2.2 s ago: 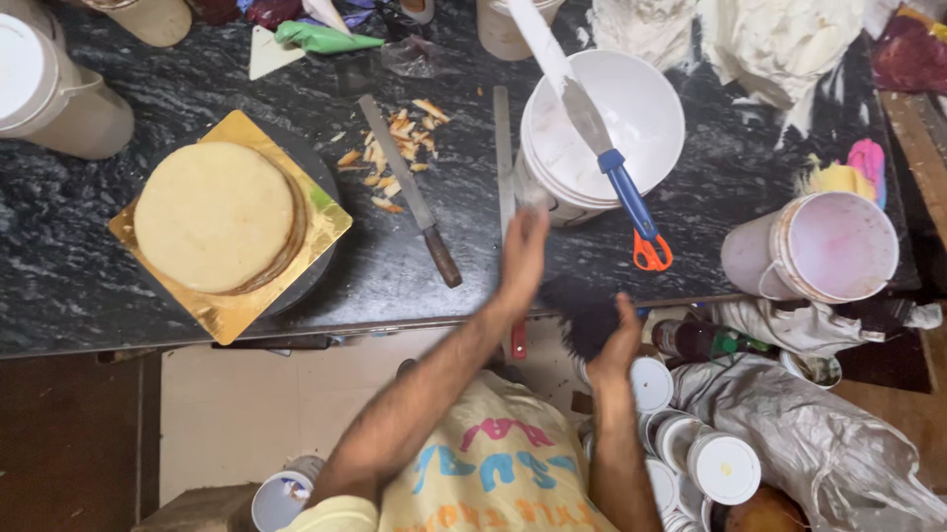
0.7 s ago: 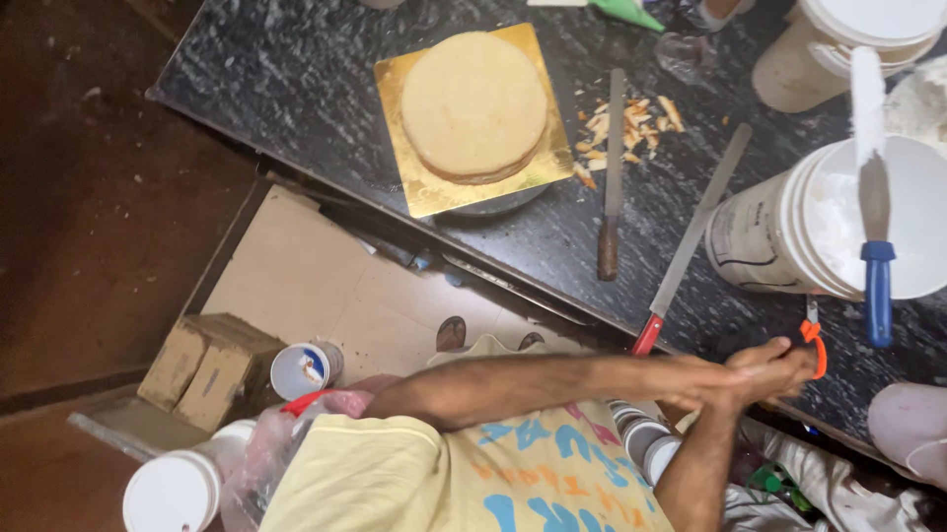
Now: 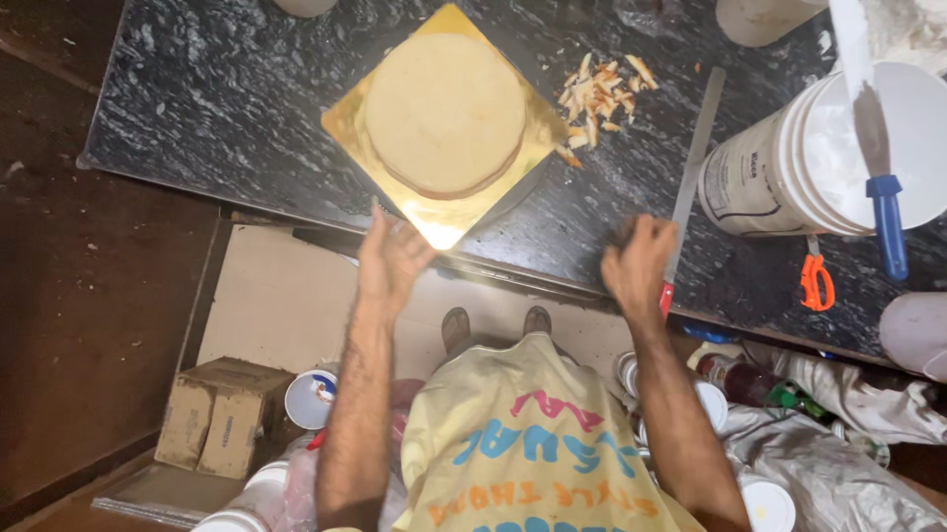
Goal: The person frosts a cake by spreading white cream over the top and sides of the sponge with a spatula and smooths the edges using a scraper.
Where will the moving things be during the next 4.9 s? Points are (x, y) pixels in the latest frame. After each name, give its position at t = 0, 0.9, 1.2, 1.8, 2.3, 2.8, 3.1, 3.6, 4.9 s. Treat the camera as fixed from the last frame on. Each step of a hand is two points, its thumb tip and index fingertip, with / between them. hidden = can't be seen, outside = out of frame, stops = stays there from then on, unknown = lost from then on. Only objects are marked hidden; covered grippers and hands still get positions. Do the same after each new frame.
round sponge cake on gold board: (444, 121) (445, 120) (438, 129) (450, 123) (378, 149) (250, 108) (238, 97) stops
dark round turntable: (450, 145) (433, 151) (441, 155) (449, 145) (362, 168) (270, 129) (265, 147) stops
long knife with brown wooden handle: hidden (569, 216) (566, 237) (651, 234) (695, 185) (629, 167) (579, 134) (519, 121) (526, 72)
pile of cake trimmings: (601, 100) (601, 100) (601, 100) (601, 100) (601, 100) (532, 166) (525, 161) (514, 172) (523, 207)
left hand: (373, 212)/(409, 210) (498, 300)/(491, 273) (437, 271)/(425, 239) (411, 224)/(391, 212) (326, 255)/(321, 236) (239, 220)/(232, 200) (262, 254)/(265, 243) (314, 369)/(321, 364) (341, 327)/(341, 331)
right hand: (617, 249)/(631, 226) (606, 295)/(603, 261) (608, 313)/(605, 279) (639, 294)/(651, 281) (679, 224)/(690, 207) (627, 220)/(622, 206) (613, 192)/(617, 164) (567, 137)/(551, 122) (547, 97)/(540, 83)

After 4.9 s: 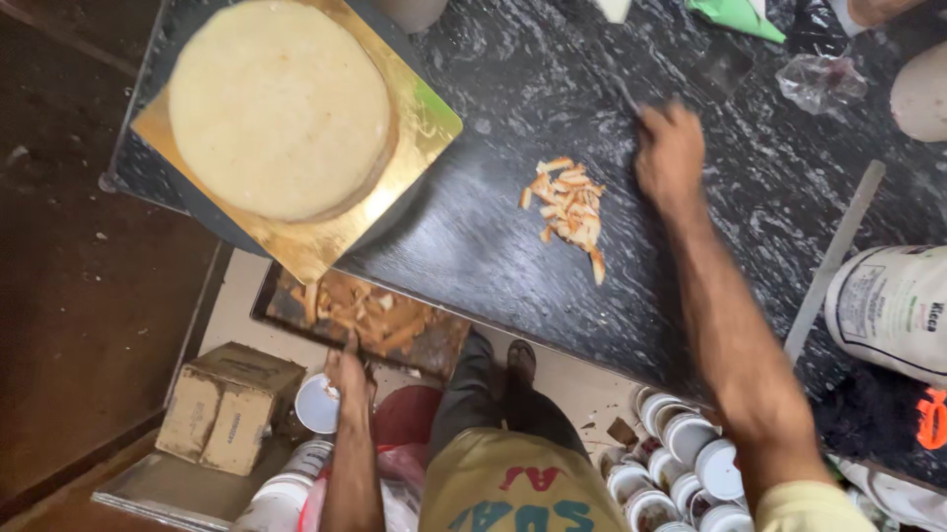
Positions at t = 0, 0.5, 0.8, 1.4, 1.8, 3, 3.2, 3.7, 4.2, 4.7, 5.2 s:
round sponge cake on gold board: (289, 121) (289, 121) (289, 121) (289, 121) (289, 121) (289, 121) (346, 162) (329, 183) (506, 215) (487, 196) (487, 196)
dark round turntable: (299, 139) (299, 139) (299, 139) (299, 139) (299, 139) (299, 139) (321, 179) (324, 182) (485, 210) (481, 198) (481, 198)
long knife with brown wooden handle: (621, 89) (645, 251) (585, 310) (522, 429) (447, 401) (676, 145) stops
dark cloth: (873, 414) (873, 414) (873, 414) (873, 414) (873, 414) (873, 414) (873, 414) (824, 408) (716, 388) (711, 372) (681, 380)
pile of cake trimmings: (568, 207) (568, 207) (539, 217) (413, 278) (409, 309) hidden hidden hidden hidden hidden hidden
dark baking tray with cake scraps: (364, 318) (453, 361) (457, 354) (398, 325) (398, 340) hidden hidden hidden hidden hidden hidden
left hand: (353, 334)/(353, 340) (430, 396)/(421, 394) (439, 390)/(430, 385) (401, 392)/(392, 389) (392, 420)/(375, 410) (355, 268)/(347, 266) (362, 323)/(316, 275) (334, 278)/(330, 232) (484, 344)/(482, 320) (641, 317)/(643, 314) (679, 385)/(692, 361)
right hand: (643, 127)/(639, 109) (681, 244)/(669, 229) (629, 307)/(612, 285) (614, 448)/(576, 417) (532, 394)/(533, 403) (644, 336)/(646, 313) (665, 405)/(669, 393) (759, 394)/(784, 373) (692, 365)/(674, 349) (657, 390)/(669, 349) (647, 322)/(627, 302)

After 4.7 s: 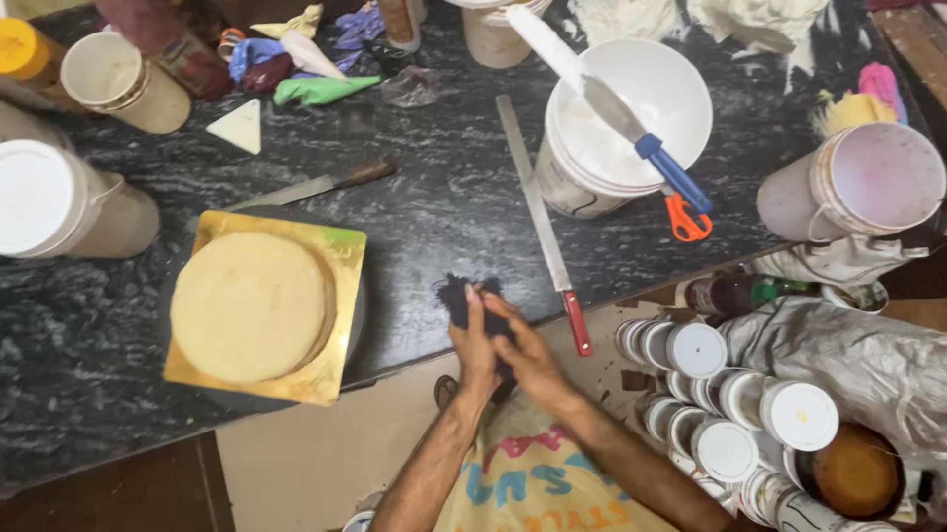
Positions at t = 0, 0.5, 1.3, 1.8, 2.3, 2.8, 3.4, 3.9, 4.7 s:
round sponge cake on gold board: (259, 307) (259, 307) (259, 307) (257, 307) (284, 279) (310, 255) (298, 256) (305, 263) (318, 257)
dark round turntable: (269, 310) (269, 310) (269, 310) (274, 319) (300, 296) (320, 270) (316, 270) (326, 273) (340, 267)
dark cloth: (473, 307) (494, 320) (396, 401) (308, 435) (318, 412) (386, 405) (325, 402) (354, 387) (356, 414)
blue-handled icing spatula: (613, 111) (613, 111) (594, 114) (590, 112) (382, 276) (354, 283) (376, 319) (407, 308) (356, 252)
left hand: (471, 297)/(486, 292) (516, 328)/(518, 302) (380, 358)/(395, 347) (308, 389)/(305, 385) (350, 358)/(347, 330) (445, 382)/(445, 341) (365, 382)/(350, 350) (400, 392)/(391, 345) (345, 397)/(346, 364)
right hand: (494, 345)/(489, 307) (512, 293)/(489, 290) (607, 200)/(621, 168) (620, 180)/(627, 164) (438, 295)/(395, 274) (434, 329)/(403, 302) (454, 373)/(426, 338) (458, 348)/(449, 317) (431, 297)/(399, 261)

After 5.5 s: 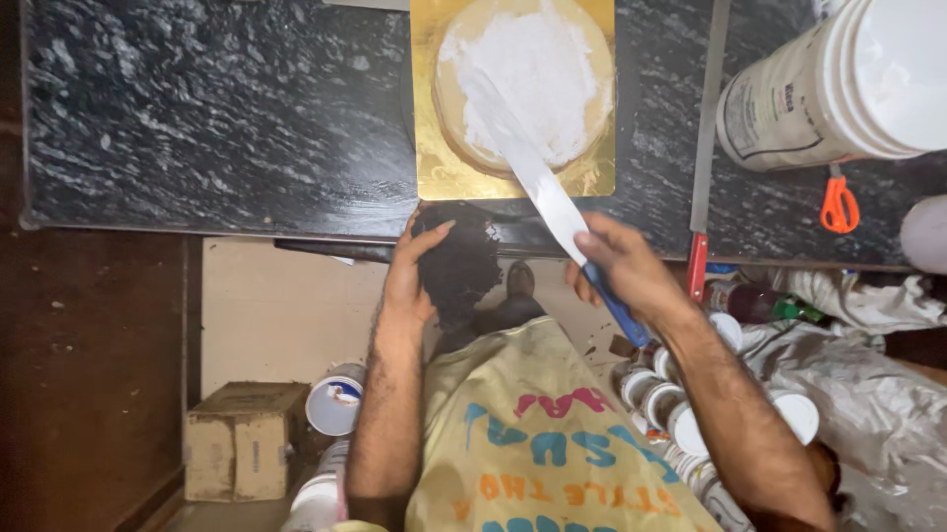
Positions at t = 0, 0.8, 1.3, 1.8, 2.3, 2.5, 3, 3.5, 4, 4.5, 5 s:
round sponge cake on gold board: (521, 89) (592, 62) stops
dark round turntable: (518, 112) (580, 87) stops
dark cloth: (460, 263) (655, 285) (632, 205) (607, 162) stops
blue-handled icing spatula: (555, 207) (648, 256) (659, 331) (911, 301) (773, 206) (805, 170) (731, 187) (850, 177) (837, 159) (752, 191) (877, 219)
open white cream bucket: (840, 81) (840, 81) (840, 81) (819, 85) (850, 97) (832, 122) (859, 130) (834, 125) (844, 104) (847, 125) (830, 136)
left hand: (444, 238)/(445, 208) (678, 313)/(635, 241) (639, 170)/(615, 158) (755, 88)/(709, 81) (883, 119)/(836, 87) (840, 131)/(798, 99) (885, 131)/(847, 89) (863, 105)/(815, 74) (833, 134)/(789, 97) (876, 118)/(838, 78) (849, 128)/(814, 85)
right hand: (588, 249)/(574, 240) (654, 315)/(655, 309) (694, 383)/(696, 382) (903, 384)/(922, 329) (780, 242)/(786, 200) (846, 189)/(861, 158) (762, 213)/(770, 177) (787, 185)/(803, 151) (763, 203)/(764, 163) (793, 197)/(803, 156) (871, 202)/(862, 154)

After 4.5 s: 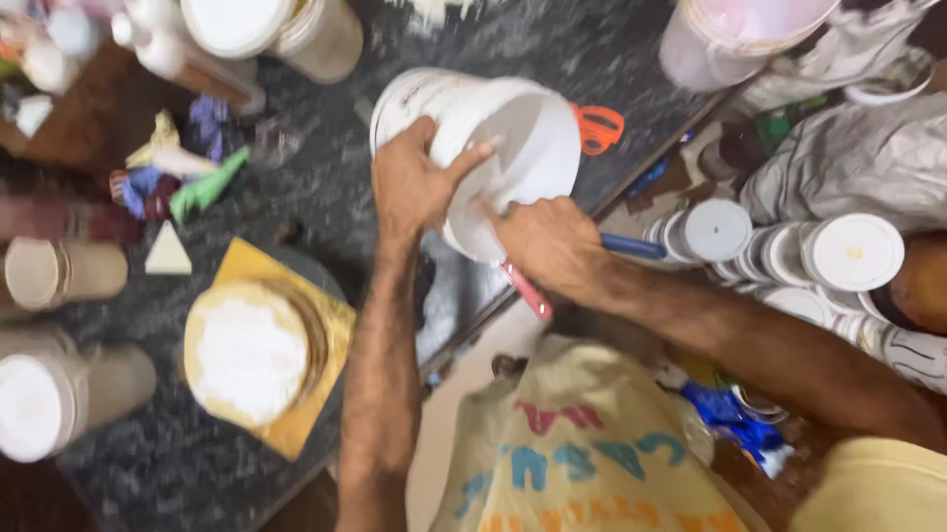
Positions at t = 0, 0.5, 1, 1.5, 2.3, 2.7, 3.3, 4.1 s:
blue-handled icing spatula: (511, 219) (588, 181) (543, 197) (512, 178) (496, 236) (520, 187) (534, 156) (611, 269)
open white cream bucket: (481, 155) (491, 160) (474, 153) (466, 143) (474, 145) (487, 136) (476, 112) (466, 125)
left hand: (482, 142)/(438, 138) (490, 149)/(440, 147) (476, 220)/(435, 226) (472, 145)/(415, 155) (467, 156)/(421, 176) (477, 161)/(428, 181) (470, 153)/(428, 182) (468, 137)/(414, 164)
right hand: (543, 194)/(525, 152) (567, 176)/(518, 157) (562, 213)/(537, 182) (544, 234)/(530, 196) (521, 243)/(530, 231) (498, 229)/(514, 230) (549, 201)/(530, 176) (653, 282)/(634, 268)

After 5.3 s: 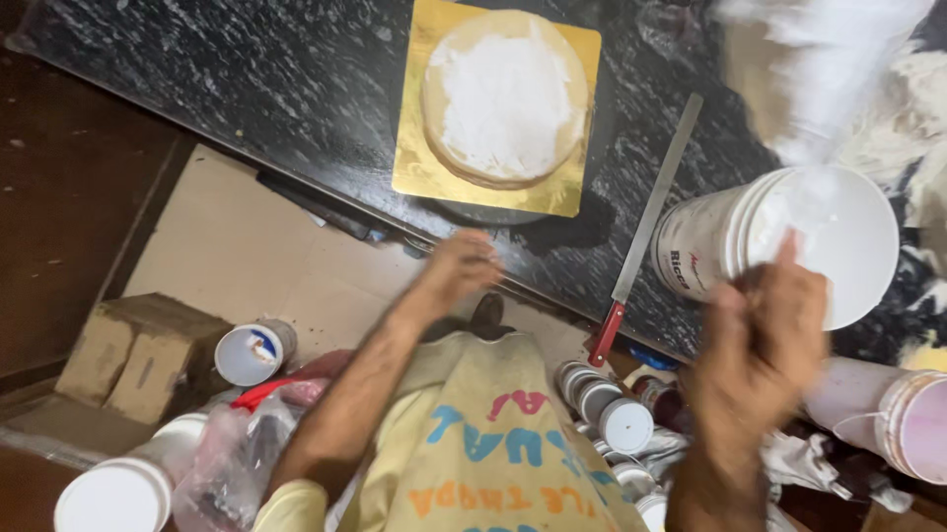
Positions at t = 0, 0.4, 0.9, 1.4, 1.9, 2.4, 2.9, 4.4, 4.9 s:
round sponge cake on gold board: (502, 103) (481, 94) (493, 101) (500, 104) (488, 110) (494, 108) (490, 111) (483, 93) (478, 100)
dark round turntable: (500, 140) (480, 127) (483, 123) (488, 135) (479, 138) (487, 134) (487, 138) (473, 126) (472, 129)
blue-handled icing spatula: (806, 185) (575, 170) (559, 192) (579, 188) (602, 156) (568, 175) (517, 186) (580, 156) (566, 173)
left hand: (483, 248)/(486, 237) (393, 153)/(413, 144) (425, 218)/(425, 183) (478, 242)/(480, 199) (431, 233)/(422, 190) (444, 234)/(428, 192) (438, 232)/(418, 188) (361, 166)/(388, 154) (316, 85)/(365, 100)
right hand: (727, 284)/(784, 234) (583, 240)/(564, 183) (580, 237)/(566, 190) (576, 243)/(560, 195) (615, 225)/(606, 175) (585, 251)/(581, 204) (538, 254)/(531, 205) (581, 220)/(562, 169) (575, 224)/(555, 172)

